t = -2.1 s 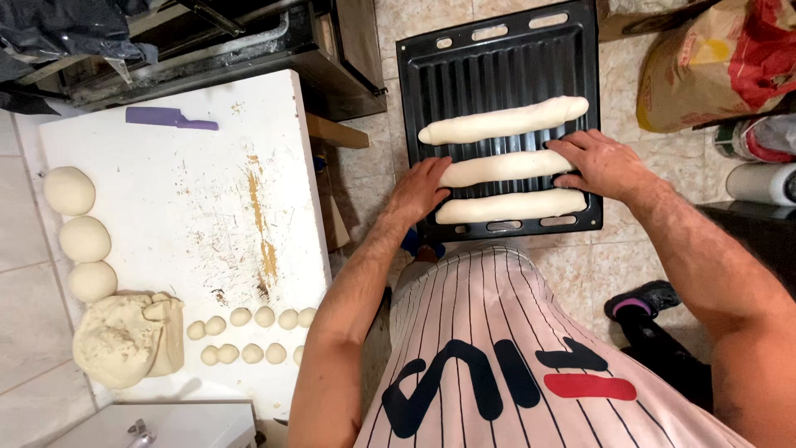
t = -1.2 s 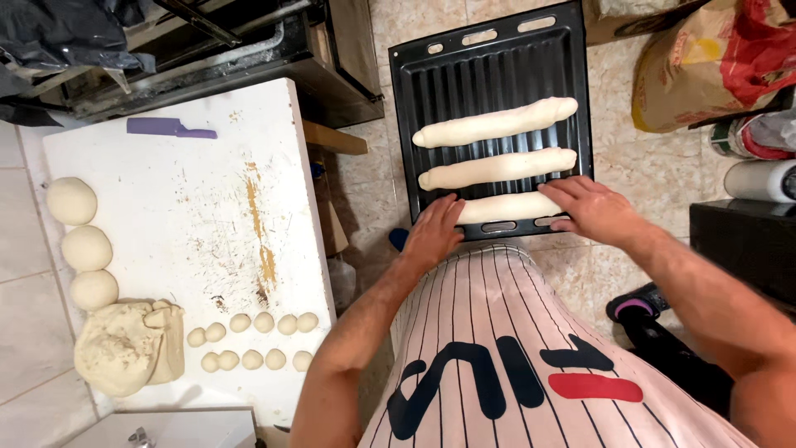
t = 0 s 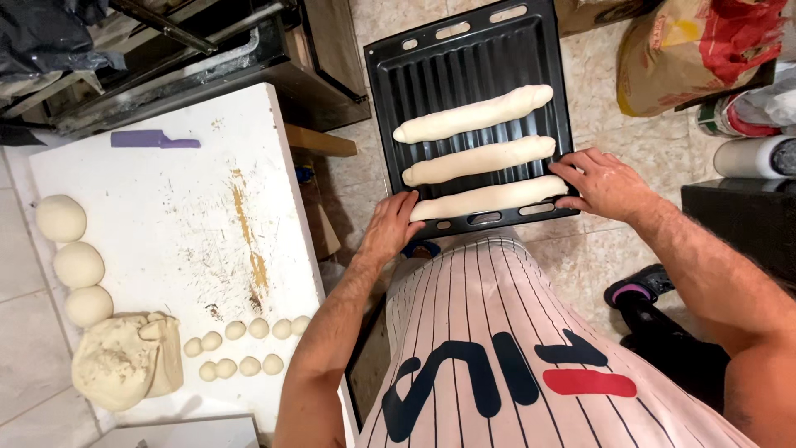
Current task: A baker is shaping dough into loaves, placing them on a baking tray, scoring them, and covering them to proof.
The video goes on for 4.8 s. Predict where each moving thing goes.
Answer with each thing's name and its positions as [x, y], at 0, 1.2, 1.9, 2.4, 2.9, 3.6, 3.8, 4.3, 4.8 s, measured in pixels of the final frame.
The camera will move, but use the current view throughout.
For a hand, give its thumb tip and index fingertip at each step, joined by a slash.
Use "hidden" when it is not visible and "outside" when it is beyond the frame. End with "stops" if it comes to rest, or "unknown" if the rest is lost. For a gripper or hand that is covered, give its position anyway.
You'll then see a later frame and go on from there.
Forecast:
large dough portion: [60, 218] [60, 218] [60, 218] [64, 227] [70, 233] [202, 249] [222, 240] [235, 235] [242, 231]
left hand: [423, 221]/[417, 192] [361, 252]/[343, 232] [265, 362]/[266, 353] unknown
right hand: [555, 205]/[552, 168] [505, 163]/[514, 115] [226, 229]/[216, 213] [37, 231]/[39, 212] [23, 260]/[29, 240] [205, 267]/[188, 271] [245, 273]/[221, 264] [252, 277]/[237, 263] [241, 262]/[250, 252]

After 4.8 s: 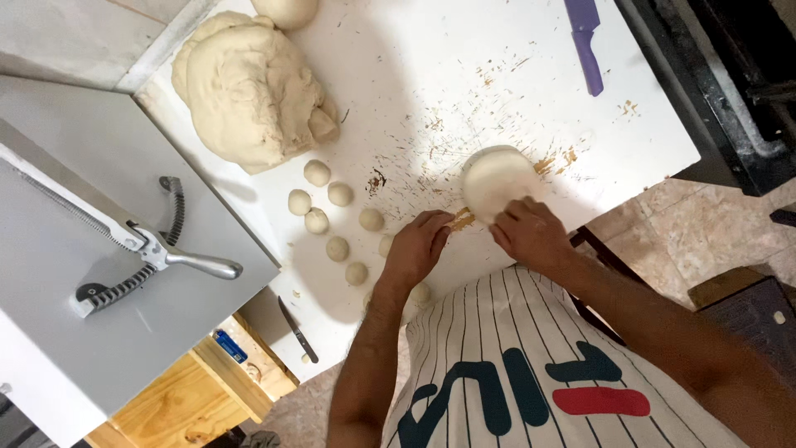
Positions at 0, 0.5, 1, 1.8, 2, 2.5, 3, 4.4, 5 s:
large dough portion: [500, 184] [485, 184] [487, 185] [501, 176] [500, 183] [465, 197] [468, 195] [464, 198] [465, 201]
left hand: [447, 233]/[453, 222] [459, 252]/[466, 243] [470, 240]/[479, 232] [481, 157]/[473, 143] [492, 161]/[474, 149] [449, 223]/[430, 218] [442, 175]/[431, 163] [453, 191]/[452, 180] [419, 203]/[416, 196]
right hand: [488, 227]/[501, 228] [456, 201]/[472, 205] [477, 178]/[483, 175] [510, 206]/[520, 207] [515, 213]/[524, 217] [506, 167]/[506, 159] [475, 173]/[478, 156] [463, 197]/[457, 185] [502, 177]/[499, 167]

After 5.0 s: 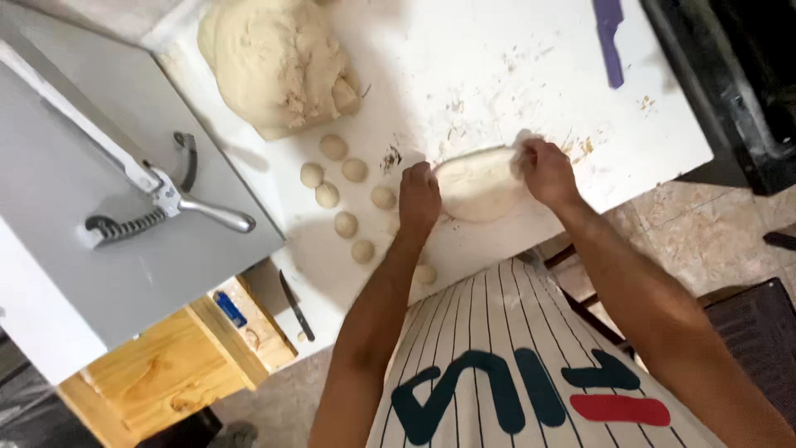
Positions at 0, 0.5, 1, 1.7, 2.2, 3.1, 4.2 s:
left hand: [435, 180]/[432, 173] [470, 193]/[470, 188] [466, 171]/[471, 163] [469, 211]/[474, 207] [466, 193]/[474, 190] [470, 201]/[472, 188] [468, 183]/[470, 165]
right hand: [521, 158]/[519, 149] [495, 176]/[488, 186] [507, 134]/[484, 156] [491, 191]/[482, 200] [491, 178]/[481, 187] [488, 199]/[483, 187] [490, 176]/[480, 162]

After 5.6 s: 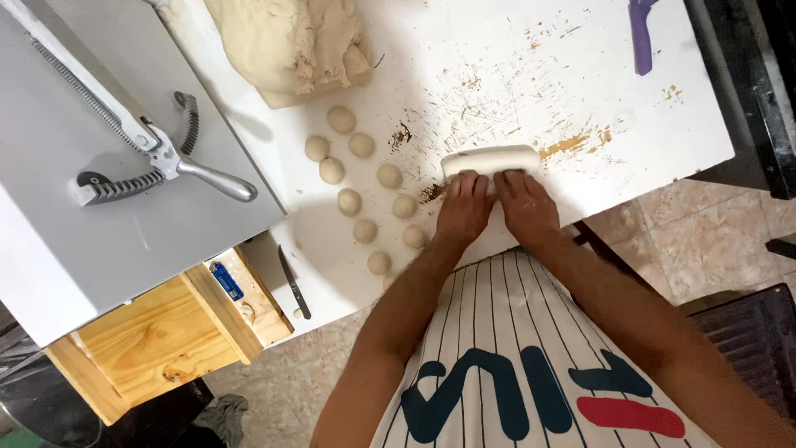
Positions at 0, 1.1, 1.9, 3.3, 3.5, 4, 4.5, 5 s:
large dough portion: [490, 162] [492, 158] [491, 175] [496, 181] [496, 189] [498, 183] [493, 191] [497, 180]
left hand: [489, 191]/[483, 182] [490, 188]/[483, 171] [492, 206]/[483, 189] [475, 215]/[479, 199] [483, 197]/[485, 185] [481, 195]/[483, 189] [483, 220]/[482, 208] [470, 201]/[475, 187]
right hand: [504, 192]/[497, 175] [509, 186]/[501, 175] [511, 203]/[503, 191] [521, 213]/[511, 201] [514, 194]/[509, 184] [519, 197]/[514, 189] [517, 218]/[507, 204] [532, 201]/[522, 185]

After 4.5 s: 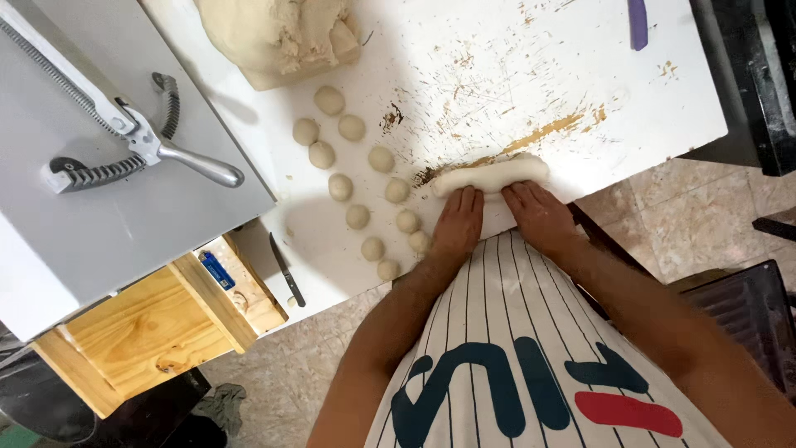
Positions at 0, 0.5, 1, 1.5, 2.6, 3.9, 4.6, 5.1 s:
left hand: [479, 206]/[478, 194] [466, 187]/[471, 173] [481, 200]/[482, 192] [472, 195]/[477, 177] [465, 194]/[467, 181] [478, 197]/[477, 189] [481, 201]/[483, 195] [464, 210]/[473, 180]
right hand: [513, 203]/[503, 189] [528, 185]/[518, 170] [512, 204]/[499, 193] [526, 191]/[512, 172] [517, 187]/[507, 175] [515, 197]/[505, 183] [505, 207]/[490, 191] [515, 206]/[516, 165]

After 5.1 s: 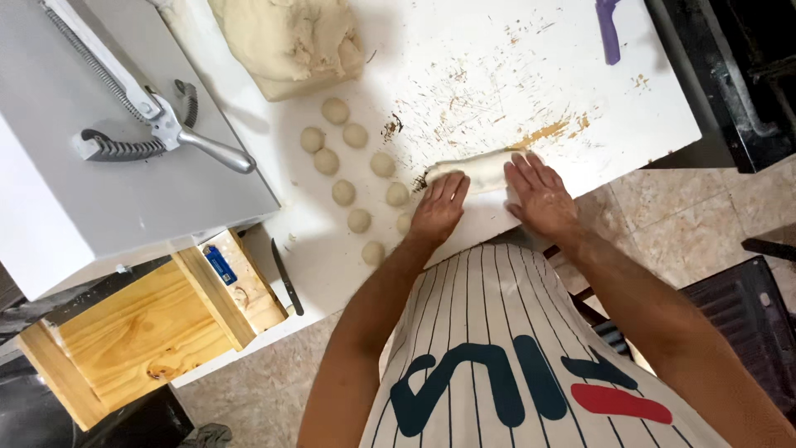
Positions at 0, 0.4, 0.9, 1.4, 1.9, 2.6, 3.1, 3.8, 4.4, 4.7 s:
large dough portion: [481, 172] [484, 157] [484, 157] [476, 156] [466, 156] [451, 151] [451, 155] [455, 156] [471, 150] [483, 148]
left hand: [460, 209]/[468, 179] [458, 170]/[454, 148] [453, 181]/[452, 149] [451, 173]/[451, 147] [451, 169]/[452, 145] [443, 158]/[433, 144] [440, 155]/[435, 143] [434, 159]/[433, 146] [439, 164]/[440, 145] [476, 170]/[479, 146]
right hand: [508, 203]/[507, 165] [512, 173]/[507, 146] [511, 165]/[509, 147] [503, 153]/[499, 149] [490, 161]/[485, 148] [465, 162]/[462, 151] [455, 149]/[451, 145] [441, 158]/[437, 151] [489, 124]/[477, 115] [478, 184]/[486, 151]

